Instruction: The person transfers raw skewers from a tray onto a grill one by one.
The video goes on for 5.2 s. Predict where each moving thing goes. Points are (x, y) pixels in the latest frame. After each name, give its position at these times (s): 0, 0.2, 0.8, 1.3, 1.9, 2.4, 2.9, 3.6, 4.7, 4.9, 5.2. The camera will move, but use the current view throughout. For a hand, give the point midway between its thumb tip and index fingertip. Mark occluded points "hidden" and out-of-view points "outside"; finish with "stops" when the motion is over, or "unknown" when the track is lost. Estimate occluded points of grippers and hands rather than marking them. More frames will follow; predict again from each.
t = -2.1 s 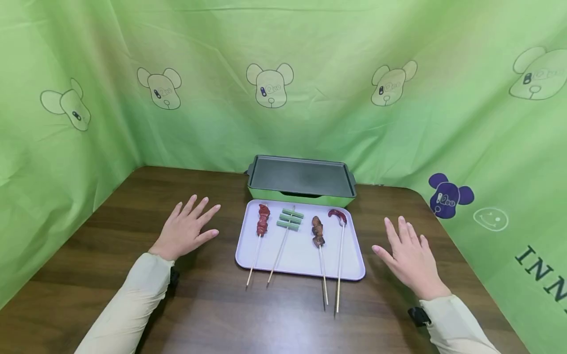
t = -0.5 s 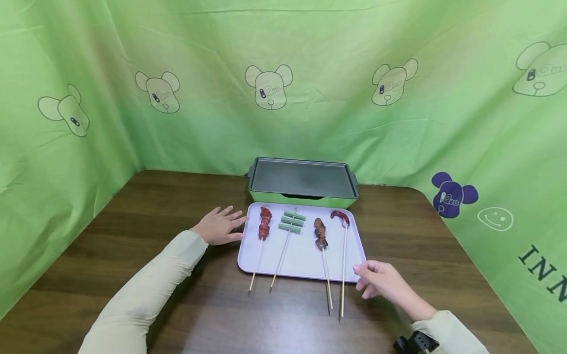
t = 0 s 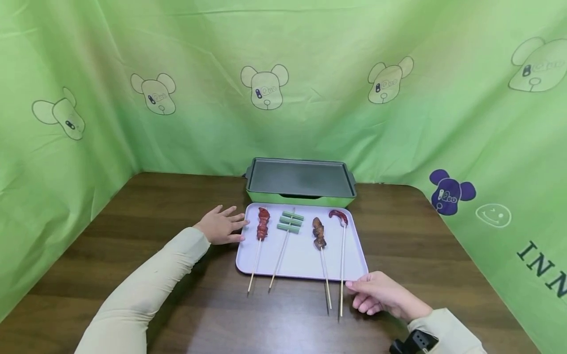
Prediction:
octopus tentacle skewer: (343, 248) (343, 248) (343, 249) (343, 248) (345, 243) (345, 240) (346, 224) (343, 198) (342, 174) (339, 176) (338, 179)
right hand: (361, 290) (357, 296) (350, 298) (353, 292) (352, 291) (350, 295) (349, 281) (350, 245) (346, 208) (344, 209) (342, 211)

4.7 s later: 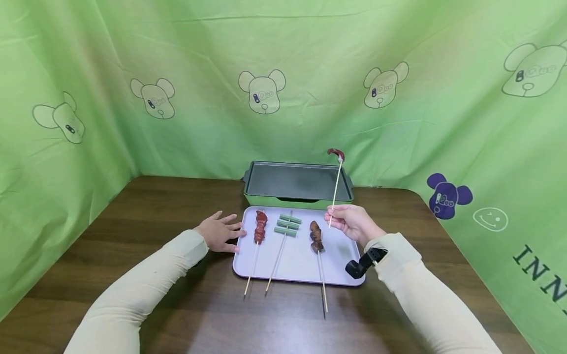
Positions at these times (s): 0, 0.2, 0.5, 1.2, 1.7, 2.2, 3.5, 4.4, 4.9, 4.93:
octopus tentacle skewer: (338, 176) (335, 179) (334, 181) (333, 193) stops
right hand: (343, 210) (341, 211) (339, 214) (337, 222) (335, 223) (336, 223) (341, 300) (330, 300) stops

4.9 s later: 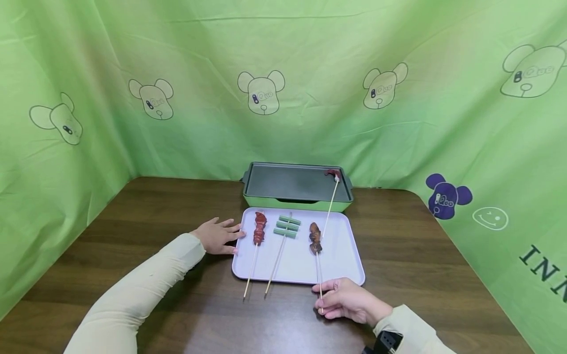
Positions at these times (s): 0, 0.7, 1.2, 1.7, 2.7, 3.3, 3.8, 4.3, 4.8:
brown meat skewer: (317, 255) (312, 252) (311, 246) (316, 231) (318, 212) (318, 201) (319, 194) (316, 187) (311, 184)
right hand: (328, 298) (325, 296) (323, 294) (328, 277) (328, 254) (327, 238) (326, 225) (324, 217) (320, 210)

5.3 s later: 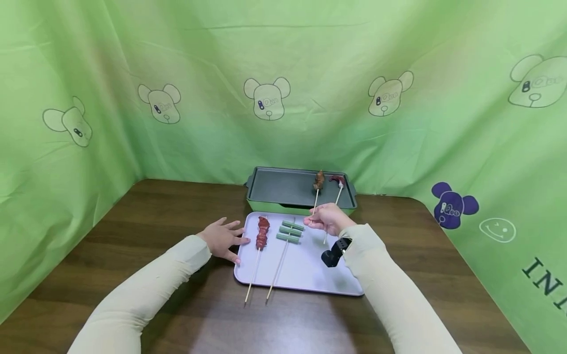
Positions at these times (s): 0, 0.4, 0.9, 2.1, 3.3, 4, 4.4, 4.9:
right hand: (324, 215) (324, 215) (325, 217) (289, 295) (274, 292) (279, 292) (292, 284) (296, 281)

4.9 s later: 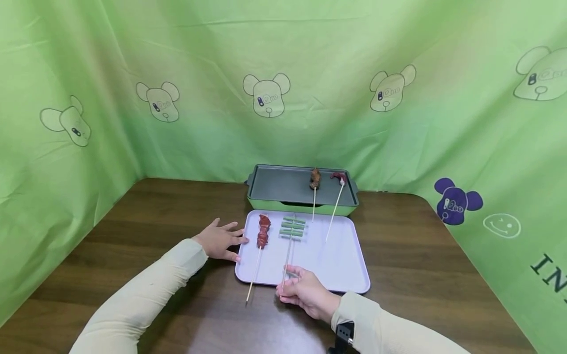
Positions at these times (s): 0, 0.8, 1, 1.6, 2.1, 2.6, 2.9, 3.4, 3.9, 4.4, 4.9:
green vegetable skewer: (290, 242) (281, 236) (283, 221) (288, 200) (290, 184) (290, 175) (293, 171) (291, 175) (292, 176) (292, 184) (292, 183)
right hand: (297, 280) (291, 284) (291, 272) (298, 247) (299, 229) (299, 217) (301, 210) (297, 209) stops

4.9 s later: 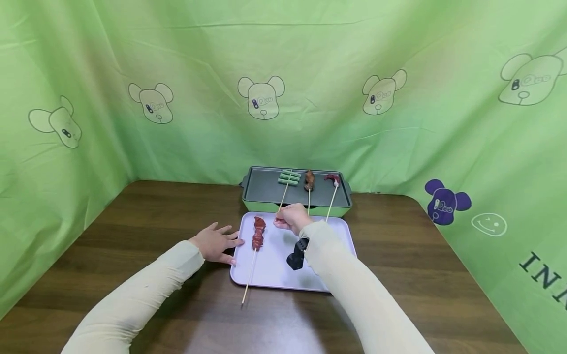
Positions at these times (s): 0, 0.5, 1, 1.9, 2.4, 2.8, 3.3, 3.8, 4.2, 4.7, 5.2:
red meat skewer: (257, 247) (257, 247) (257, 247) (256, 247) (256, 245) (255, 248) (256, 240) (258, 224) (259, 210) (263, 195) (266, 190)
right hand: (291, 215) (277, 232) (260, 310) (256, 294) (263, 281) (265, 286) (265, 284) (266, 267) (267, 247) (269, 224) (274, 213)

